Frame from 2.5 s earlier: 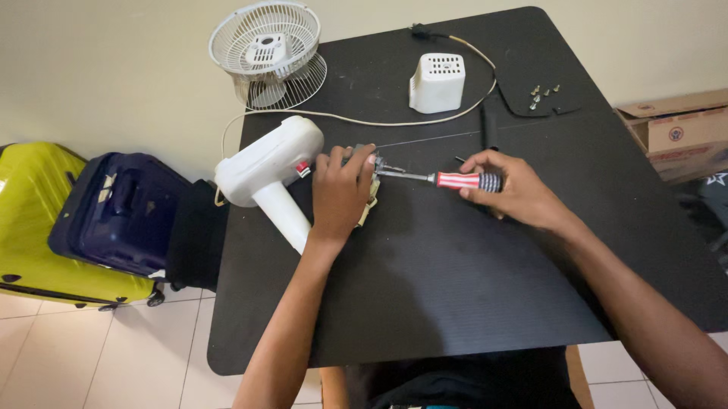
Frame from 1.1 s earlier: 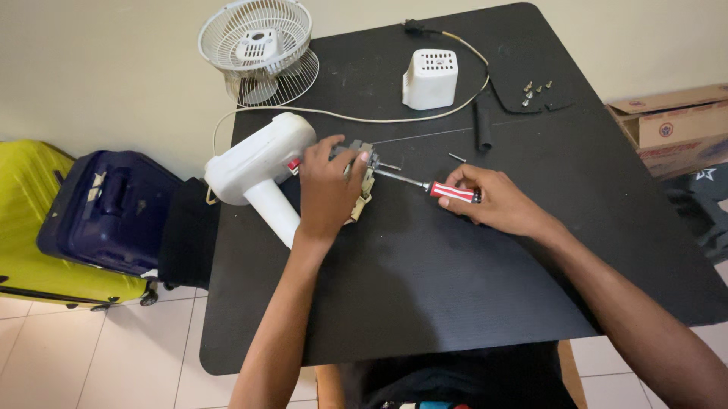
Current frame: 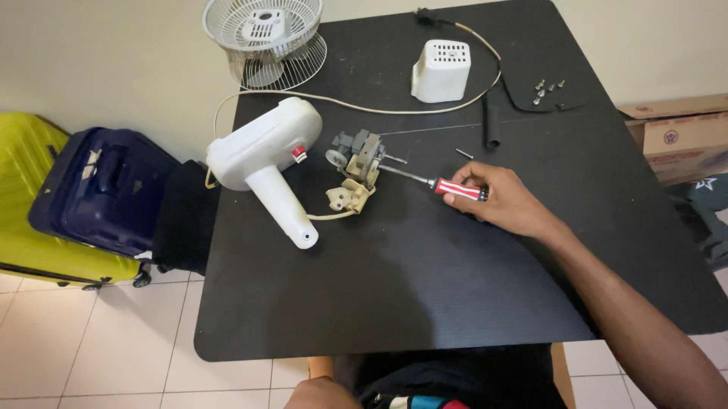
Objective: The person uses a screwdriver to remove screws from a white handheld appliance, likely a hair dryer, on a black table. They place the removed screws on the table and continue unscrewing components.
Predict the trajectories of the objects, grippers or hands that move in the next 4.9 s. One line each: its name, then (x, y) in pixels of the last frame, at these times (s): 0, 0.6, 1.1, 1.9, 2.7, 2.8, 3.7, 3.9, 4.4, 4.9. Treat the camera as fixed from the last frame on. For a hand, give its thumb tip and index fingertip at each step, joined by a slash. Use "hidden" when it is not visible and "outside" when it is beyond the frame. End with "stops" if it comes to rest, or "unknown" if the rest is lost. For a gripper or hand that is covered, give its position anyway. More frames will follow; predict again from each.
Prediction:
screwdriver with stars-and-stripes handle: (444, 185) (445, 188) (448, 187) (448, 184) (435, 205) stops
grey metal fan motor with bracket: (358, 161) (358, 161) (358, 161) (373, 161) stops
long metal screw: hidden hidden hidden hidden hidden hidden hidden (386, 160) (453, 140) (455, 150)
left hand: (417, 317)/(413, 308) (430, 325)/(426, 317) (369, 136)/(383, 144) (372, 159)/(380, 149) (361, 154)/(371, 142) stops
right hand: (447, 200)/(453, 192) (447, 201)/(454, 195) (450, 199)/(456, 190) (454, 198)/(458, 191) (438, 217)/(445, 199) (435, 205)/(442, 193) (381, 170)/(394, 163) (393, 171)/(406, 163) (462, 148)/(465, 144) (465, 159)/(467, 150)

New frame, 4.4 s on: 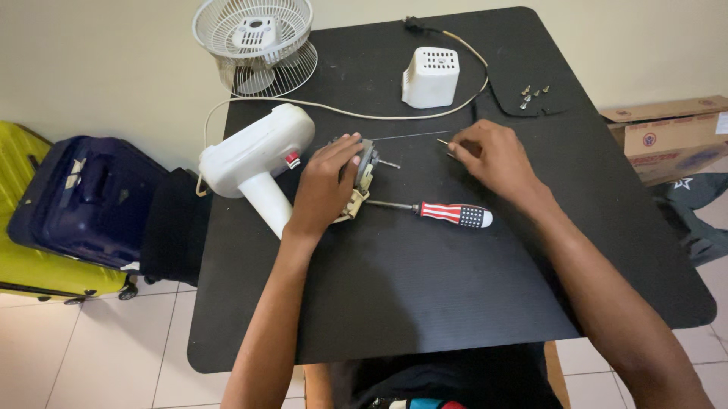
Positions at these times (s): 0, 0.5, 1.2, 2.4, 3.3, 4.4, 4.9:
screwdriver with stars-and-stripes handle: (430, 210) (430, 210) (430, 210) (432, 207) (446, 210) (431, 194) (430, 194)
long metal screw: (444, 142) (447, 152) (446, 162) (456, 160) stops
left hand: (356, 157)/(360, 145) (357, 156)/(362, 144) (358, 155)/(362, 144) (373, 168)/(358, 137) (362, 169)/(356, 135) stops
right hand: (453, 150)/(455, 146) (456, 161)/(458, 152) (450, 169)/(461, 161) (419, 233)/(426, 203) (420, 205)/(426, 208) (417, 205)/(423, 192) (413, 205)/(421, 192)

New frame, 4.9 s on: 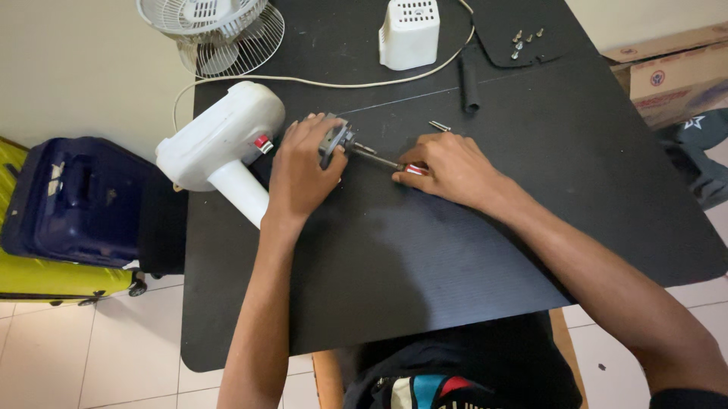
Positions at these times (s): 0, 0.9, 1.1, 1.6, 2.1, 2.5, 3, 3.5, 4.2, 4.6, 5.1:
screwdriver with stars-and-stripes handle: (412, 169) (410, 169) (409, 170) (408, 167) (408, 158) (408, 157) (408, 151) (407, 151) (407, 153) (409, 146) (407, 145)
right hand: (398, 182)/(406, 167) (417, 196)/(442, 174) (419, 189)/(429, 169) (417, 182)/(433, 166) (416, 172)/(428, 154) (423, 148)/(429, 153) (421, 152)/(426, 127) (423, 169)/(430, 143) (418, 169)/(435, 144) (417, 158)/(432, 142) (420, 158)/(429, 137)

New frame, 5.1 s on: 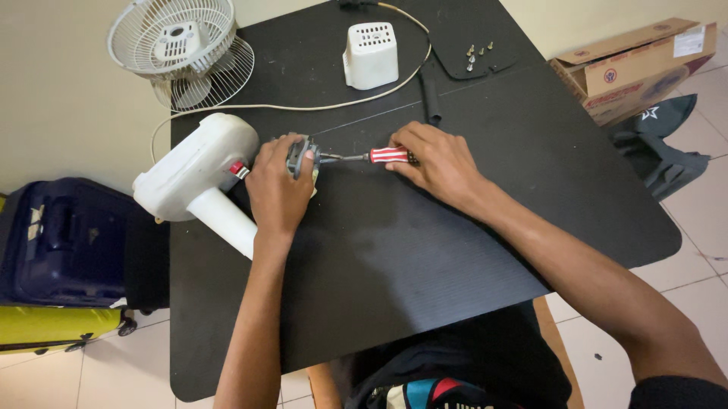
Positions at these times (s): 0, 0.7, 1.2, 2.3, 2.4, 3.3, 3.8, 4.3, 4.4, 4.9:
screwdriver with stars-and-stripes handle: (380, 156) (380, 163) (379, 164) (381, 168) (381, 168) (380, 171) stops
right hand: (391, 167)/(398, 147) (383, 177)/(395, 154) (380, 177)/(394, 158) (377, 175)/(392, 167) (378, 177)/(392, 168) (376, 182)/(395, 168) (377, 183)/(396, 169) (376, 168)/(390, 175) (383, 152)/(394, 179) (390, 152)/(385, 179)

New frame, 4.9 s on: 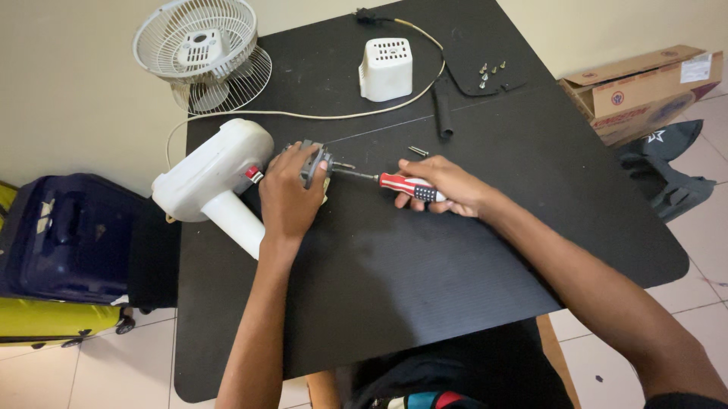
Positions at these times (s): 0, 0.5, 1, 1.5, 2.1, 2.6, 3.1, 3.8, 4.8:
screwdriver with stars-and-stripes handle: (389, 181) (387, 185) (392, 175) (388, 179) (391, 170) (389, 169) (389, 179) (390, 171) (388, 165)
right hand: (402, 160)/(396, 187) (392, 184)/(383, 188) (395, 193)/(397, 171) (400, 176)/(400, 175) (432, 132)/(398, 160) (405, 167)/(407, 151) (404, 168)/(416, 189) (407, 158)/(415, 176) (405, 167)/(405, 144)

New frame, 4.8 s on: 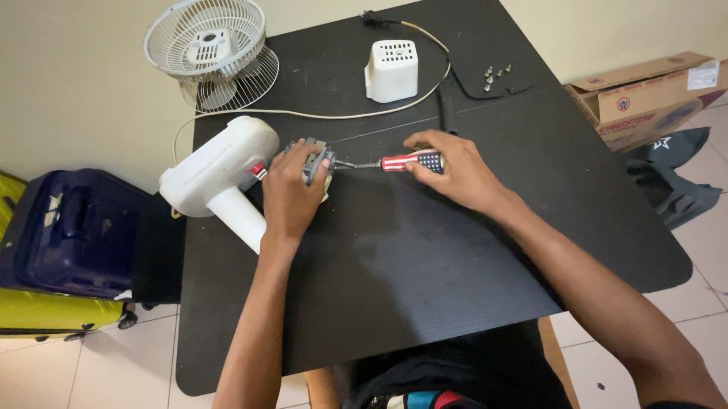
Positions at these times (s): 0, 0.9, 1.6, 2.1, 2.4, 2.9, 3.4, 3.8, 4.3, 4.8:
screwdriver with stars-and-stripes handle: (391, 164) (393, 169) (393, 164) (393, 166) (395, 163) (395, 171) (393, 171) (394, 179) (394, 176) (395, 170)
right hand: (408, 165)/(408, 143) (407, 181)/(406, 155) (404, 164)/(406, 137) (411, 160)/(410, 142) (418, 149)/(416, 135) (406, 184)/(405, 160) (404, 175)/(405, 156) (404, 162)/(401, 155) (405, 179)/(402, 162) (407, 189)/(411, 154)

